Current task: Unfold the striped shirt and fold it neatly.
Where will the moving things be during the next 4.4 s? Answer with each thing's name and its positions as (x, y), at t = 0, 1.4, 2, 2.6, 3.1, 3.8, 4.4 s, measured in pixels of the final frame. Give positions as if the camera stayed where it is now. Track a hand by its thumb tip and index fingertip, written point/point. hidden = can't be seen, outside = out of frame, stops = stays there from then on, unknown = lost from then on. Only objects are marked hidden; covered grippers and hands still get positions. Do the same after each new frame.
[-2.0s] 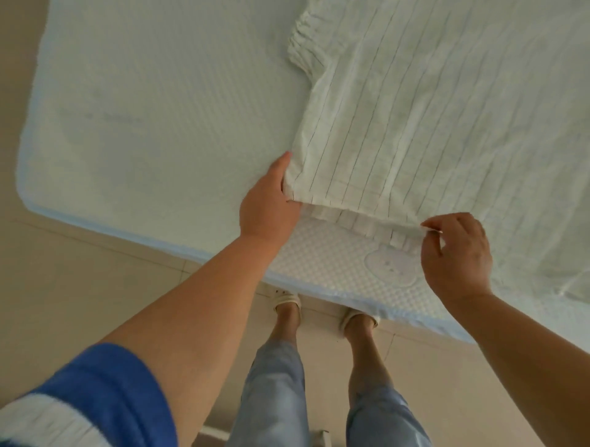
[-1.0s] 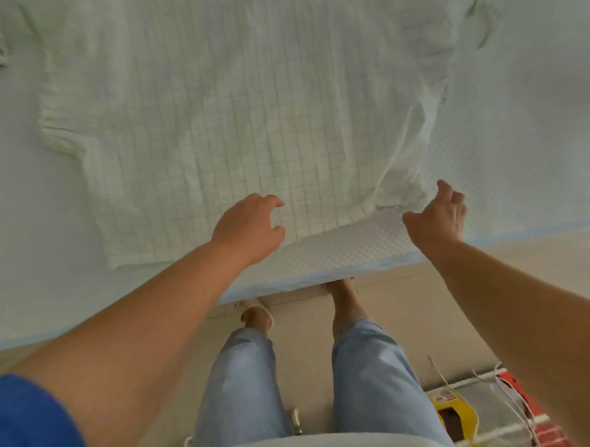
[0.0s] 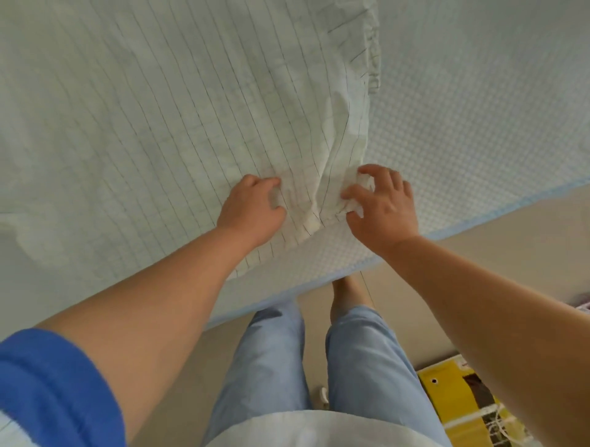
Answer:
white striped shirt: (166, 101) (284, 120) (284, 84) (311, 82) (283, 23) (283, 118) (268, 95)
left hand: (280, 204)/(276, 173) outside outside outside (430, 27)/outside outside outside
right hand: (352, 210)/(346, 194) (395, 44)/(386, 47) outside outside (472, 60)/(474, 63) outside outside

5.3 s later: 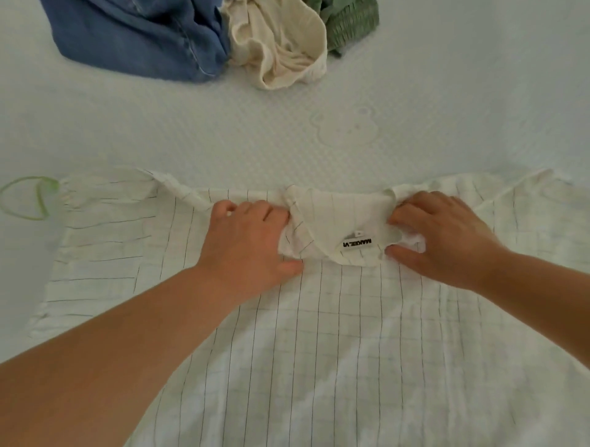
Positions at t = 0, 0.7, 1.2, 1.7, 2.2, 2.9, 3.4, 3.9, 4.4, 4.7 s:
white striped shirt: (332, 341) (333, 372) (333, 361) (329, 315) (321, 291) (323, 286) (287, 301) (226, 318) (186, 328) (189, 329)
left hand: (312, 261)/(289, 221) (284, 280)/(286, 279) (262, 203)/(255, 210) (279, 131)/(254, 107) (258, 130)/(232, 87) (258, 164)/(244, 118) (102, 187)/(64, 154) (82, 281)/(70, 232) (48, 392)/outside (39, 436)/outside
right hand: (391, 255)/(393, 228) (262, 217)/(295, 208) (340, 175)/(330, 170) (373, 151)/(400, 120) (408, 132)/(413, 93) (366, 156)/(380, 117) (260, 213)/(277, 166) (155, 251)/(179, 194) (100, 376)/(105, 316) (84, 369)/(96, 317)

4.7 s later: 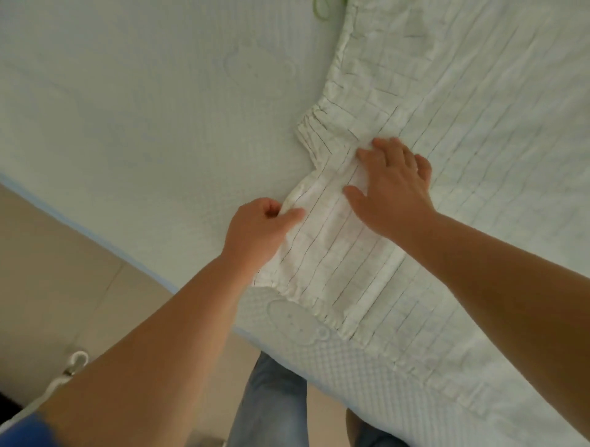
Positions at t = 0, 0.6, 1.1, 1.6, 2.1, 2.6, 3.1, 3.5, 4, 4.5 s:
white striped shirt: (498, 194) (450, 142) outside outside outside (581, 240) (555, 245) (551, 248) (546, 248) (562, 223)
left hand: (301, 209)/(284, 225) (277, 245)/(268, 253) (405, 326)/(400, 332) (458, 348)/(459, 351) (482, 271)/(476, 242) (491, 204)/(503, 144) (544, 141)/(568, 79) (546, 123)/(558, 60) (500, 85)/(505, 86) (492, 127)/(488, 115)
right hand: (345, 181)/(359, 147) (299, 123)/(321, 104) (511, 160)/(516, 167) (558, 222)/(547, 225) (561, 242)/(563, 251) outside outside outside outside (562, 11)/(561, 11)

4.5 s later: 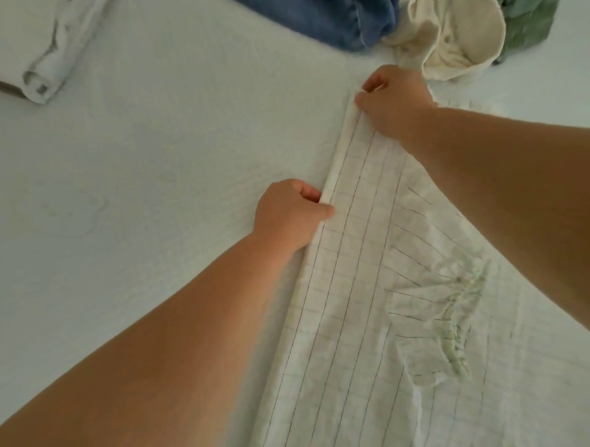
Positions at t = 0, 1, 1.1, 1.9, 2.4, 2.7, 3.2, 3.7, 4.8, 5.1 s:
white striped shirt: (438, 295) (459, 319) (466, 321) (485, 346) (570, 353) (582, 424) (429, 317) (422, 317) (420, 315) (414, 307)
left hand: (335, 207)/(325, 198) (318, 443)/(320, 368) outside/(331, 372) outside outside outside (405, 280)/(356, 272) (396, 264)/(389, 280) (417, 222)/(392, 163) (452, 298)/(453, 239)
right hand: (358, 93)/(358, 93) (423, 421)/(436, 358) (451, 446)/(464, 390) outside outside outside outside/(350, 419) outside/(375, 411) (512, 221)/(563, 179) (474, 347)/(493, 298)

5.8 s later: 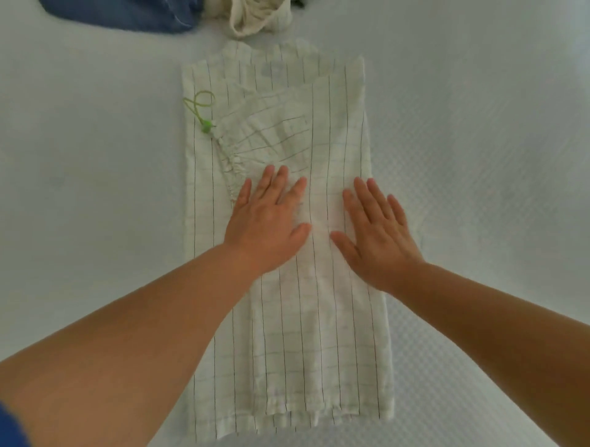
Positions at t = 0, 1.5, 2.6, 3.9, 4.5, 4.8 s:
white striped shirt: (286, 235) (282, 216) (280, 219) (276, 303) (284, 298) (287, 291)
left hand: (309, 216)/(301, 166) (267, 129)/(249, 87) (265, 337)/(271, 286) (269, 395)/(272, 401) (277, 395)/(282, 404) (274, 392)/(277, 397)
right hand: (332, 221)/(349, 175) (337, 95)/(352, 63) (353, 306)/(352, 263) (357, 407)/(357, 377) (314, 420)/(336, 366) (321, 401)/(334, 361)

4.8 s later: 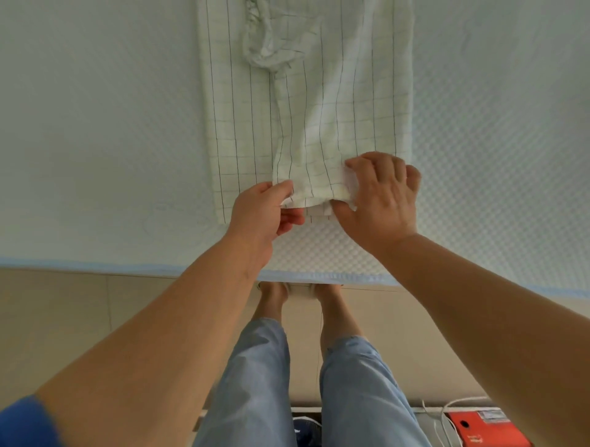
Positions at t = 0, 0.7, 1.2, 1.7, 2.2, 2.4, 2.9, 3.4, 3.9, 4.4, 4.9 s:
white striped shirt: (309, 60) (308, 23) (308, 2) (303, 3) (304, 35) (304, 35) (301, 21) outside outside outside outside
left hand: (292, 182)/(295, 188) (344, 110)/(333, 46) (339, 89)/(325, 34) (348, 112)/(327, 41) (276, 220)/(285, 183) (214, 182)/(233, 141) (213, 186)/(228, 167) outside outside outside outside
right hand: (335, 195)/(351, 165) (367, 167)/(366, 140) (343, 58)/(362, 10) (359, 146)/(374, 90) (420, 210)/(394, 177) (417, 173)/(386, 140) (406, 183)/(372, 158) (410, 15)/outside outside outside outside

